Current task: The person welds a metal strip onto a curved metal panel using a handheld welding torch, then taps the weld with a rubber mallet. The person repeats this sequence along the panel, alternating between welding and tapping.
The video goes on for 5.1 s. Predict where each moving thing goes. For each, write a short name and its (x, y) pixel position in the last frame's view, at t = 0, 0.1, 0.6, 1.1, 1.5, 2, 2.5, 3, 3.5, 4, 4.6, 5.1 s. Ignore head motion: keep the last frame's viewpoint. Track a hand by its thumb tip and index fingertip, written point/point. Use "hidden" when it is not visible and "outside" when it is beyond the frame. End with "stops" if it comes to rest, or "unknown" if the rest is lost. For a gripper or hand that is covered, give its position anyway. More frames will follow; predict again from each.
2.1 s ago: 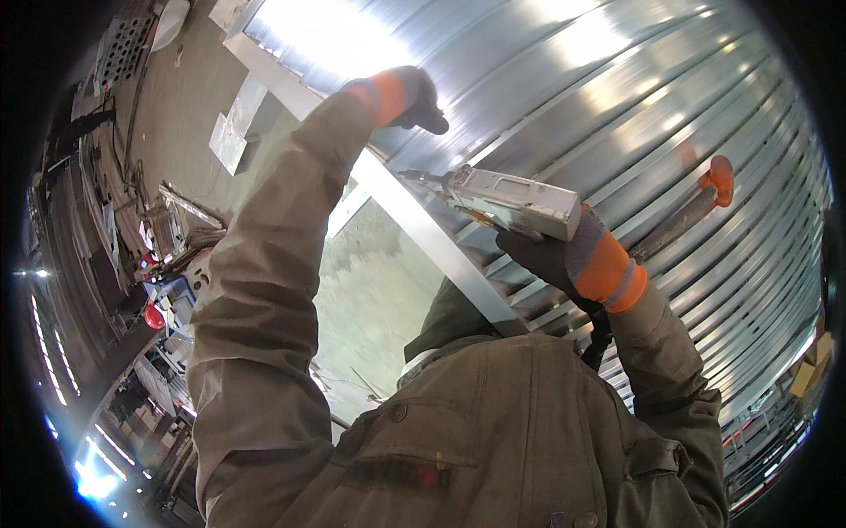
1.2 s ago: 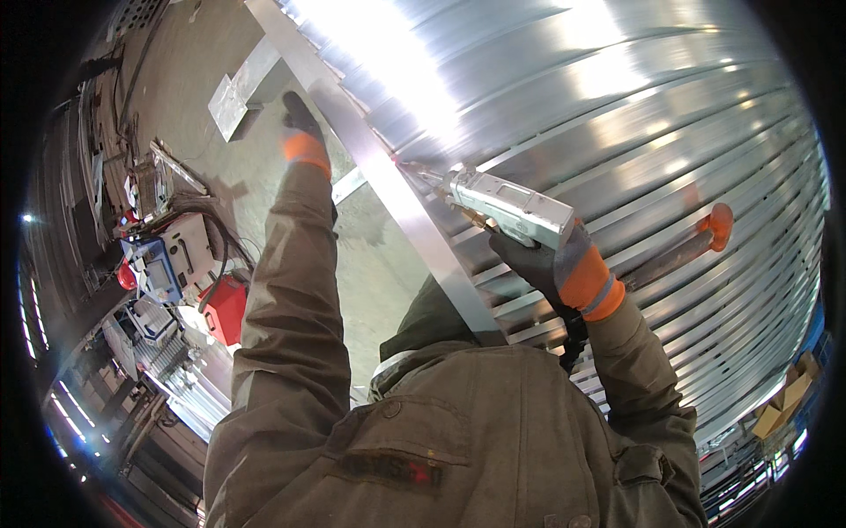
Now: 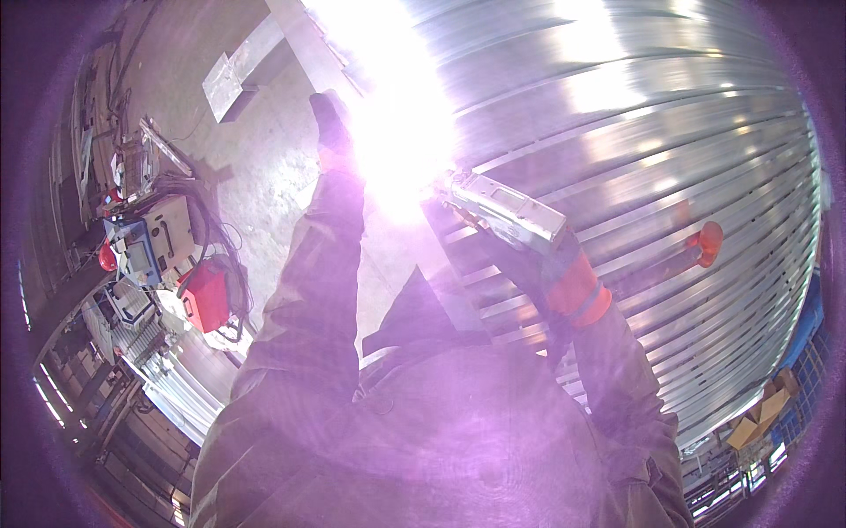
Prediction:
left hand: (313, 100)/(347, 94) (313, 100)/(347, 94) (314, 97)/(350, 89) (315, 97)/(347, 92) (314, 100)/(346, 95) (317, 98)/(348, 92) (310, 102)/(343, 96) (296, 79)/(335, 76) (299, 80)/(329, 84) (300, 77)/(327, 81) (337, 89)/(327, 89) (314, 74)/(323, 79)
right hand: (490, 249)/(490, 223) (487, 246)/(487, 218) (485, 242)/(487, 216) (486, 249)/(487, 219) (500, 239)/(492, 215) (489, 253)/(491, 229) (498, 236)/(483, 202) (493, 251)/(496, 227) (494, 244)/(496, 232) (490, 244)/(491, 227) (494, 247)/(492, 221) (493, 244)/(495, 218)

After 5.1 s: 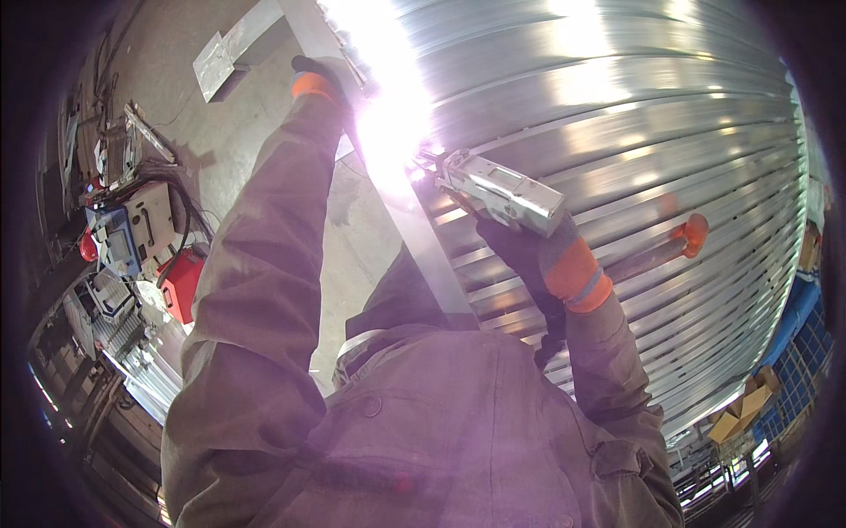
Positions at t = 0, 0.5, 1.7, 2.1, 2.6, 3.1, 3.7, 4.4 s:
silver handheld welding torch with black cable: (501, 190) (503, 192) (499, 188) (496, 187) (498, 189) (494, 191) (497, 194) (522, 216)
left hand: (305, 57)/(314, 63) (294, 59)/(316, 62) (299, 55)/(321, 57) (297, 55)/(320, 55) (327, 90)/(318, 81) (313, 54)/(322, 54) (305, 58)/(323, 54) (298, 55)/(312, 63)
right hand: (485, 226)/(487, 201) (492, 225)/(490, 208) (483, 224)/(481, 199) (480, 226)/(479, 199) (484, 222)/(475, 182) (490, 216)/(478, 192) (490, 224)/(483, 198) (511, 265)/(512, 218)

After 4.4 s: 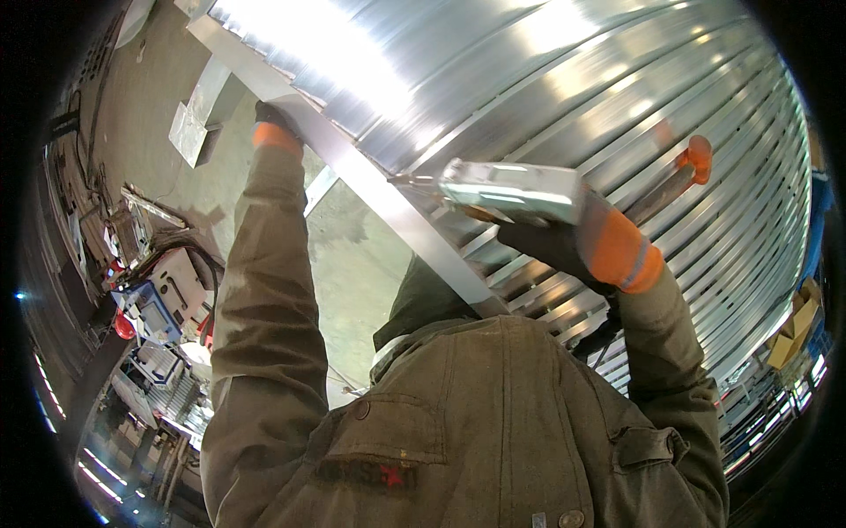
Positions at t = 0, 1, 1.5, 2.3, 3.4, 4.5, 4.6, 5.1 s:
silver handheld welding torch with black cable: (506, 189) (538, 219) (516, 217) (511, 220) (513, 221) (521, 223) stops
left hand: (261, 100)/(277, 102) (444, 152)/(422, 138) (446, 150)/(425, 139) (448, 148)/(428, 140) (446, 141)/(416, 140) (448, 143)/(419, 142) (448, 142)/(421, 142) (452, 139)/(430, 134)
right hand: (509, 241)/(497, 193) (535, 253)/(522, 225) (514, 256)/(505, 226) (508, 258)/(501, 229) (519, 248)/(492, 230) (518, 258)/(489, 216) (517, 258)/(487, 217) (523, 272)/(508, 229)

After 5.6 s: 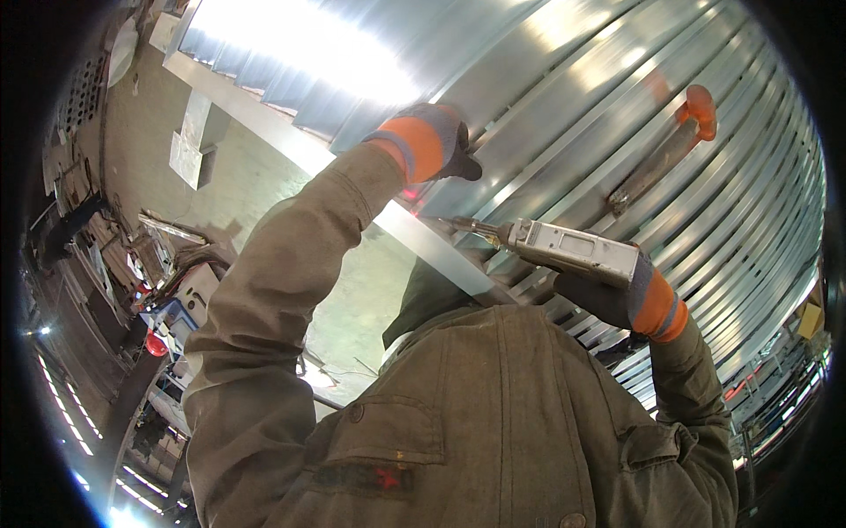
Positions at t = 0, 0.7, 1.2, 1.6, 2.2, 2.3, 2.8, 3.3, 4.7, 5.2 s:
silver handheld welding torch with black cable: (566, 249) (537, 233) (532, 234) (529, 237) (529, 239) (528, 240) (534, 241) (539, 245) (603, 303) (608, 298)
left hand: (470, 172)/(445, 160) (465, 164)/(439, 164) (468, 163)/(441, 162) (470, 161)/(438, 164) (461, 155)/(435, 161) (461, 157)/(435, 163) (464, 159)/(436, 164) (464, 159)/(439, 164) (499, 200)/(482, 191) (500, 189)/(480, 186)
right hand: (575, 295)/(559, 256) (544, 275)/(531, 242) (535, 274)/(521, 246) (541, 272)/(518, 244) (536, 266)/(507, 238) (536, 259)/(506, 235) (535, 269)/(502, 239) (551, 253)/(501, 235) (599, 338)/(595, 307) (616, 337)/(602, 295)

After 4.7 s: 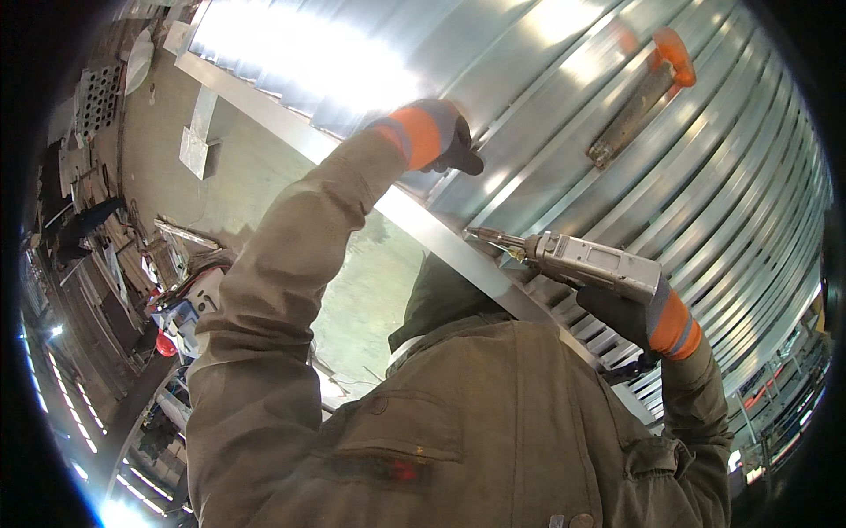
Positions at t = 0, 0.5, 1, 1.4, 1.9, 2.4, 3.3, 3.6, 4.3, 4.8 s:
silver handheld welding torch with black cable: (590, 261) (595, 255) (765, 352) (698, 509) (731, 415) (750, 221) (760, 314) (724, 310) (661, 250) (689, 218)
left hand: (473, 165)/(456, 158) (476, 158)/(455, 155) (456, 151)/(434, 152) (437, 136)/(423, 127) (456, 136)/(443, 131) (680, 345)/(680, 327) (685, 376)/(686, 359) (669, 384)/(678, 358) (655, 369)/(664, 352) (480, 169)/(479, 172)
right hand: (589, 302)/(582, 267) (609, 299)/(590, 255) (751, 367)/(741, 361) (691, 510)/(694, 512) (722, 416)/(739, 401) (711, 329)/(739, 298) (650, 480)/(653, 471) (690, 455)/(691, 449) (655, 354)/(687, 312) (692, 282)/(688, 268)

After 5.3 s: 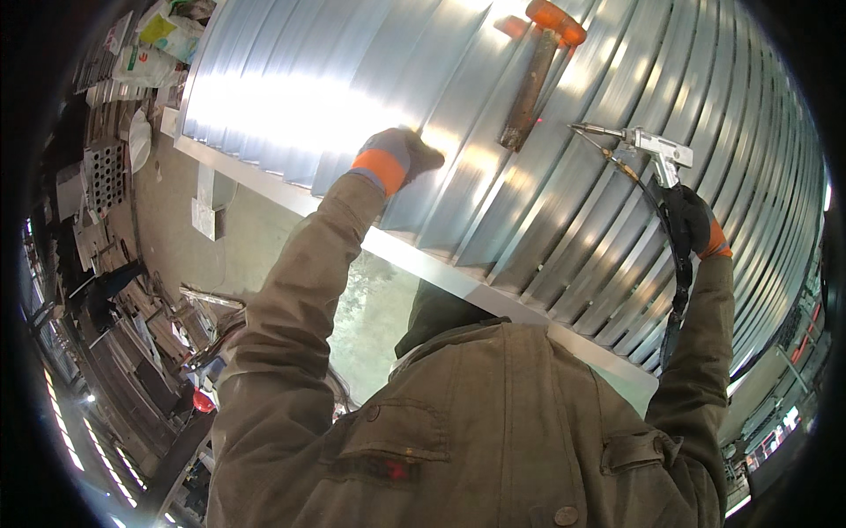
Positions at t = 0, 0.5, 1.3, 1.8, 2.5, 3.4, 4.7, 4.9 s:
orange rubber mallet with wooden handle: (539, 66) (539, 66) (546, 67) (441, 234) (421, 244) (441, 224) (501, 241) (494, 251)
left hand: (440, 160)/(414, 159) (422, 181)/(395, 178) (427, 181)/(398, 178) (425, 178)/(402, 174) (427, 180)/(399, 181) (423, 177)/(402, 175) (451, 176)/(423, 181) (468, 190)/(442, 191)
right hand: (675, 197)/(666, 187) (658, 197)/(664, 192) (541, 63)/(568, 72) (459, 275)/(461, 254) (435, 278)/(434, 258) (439, 274)/(448, 263) (503, 294)/(506, 274) (497, 295)/(503, 278)

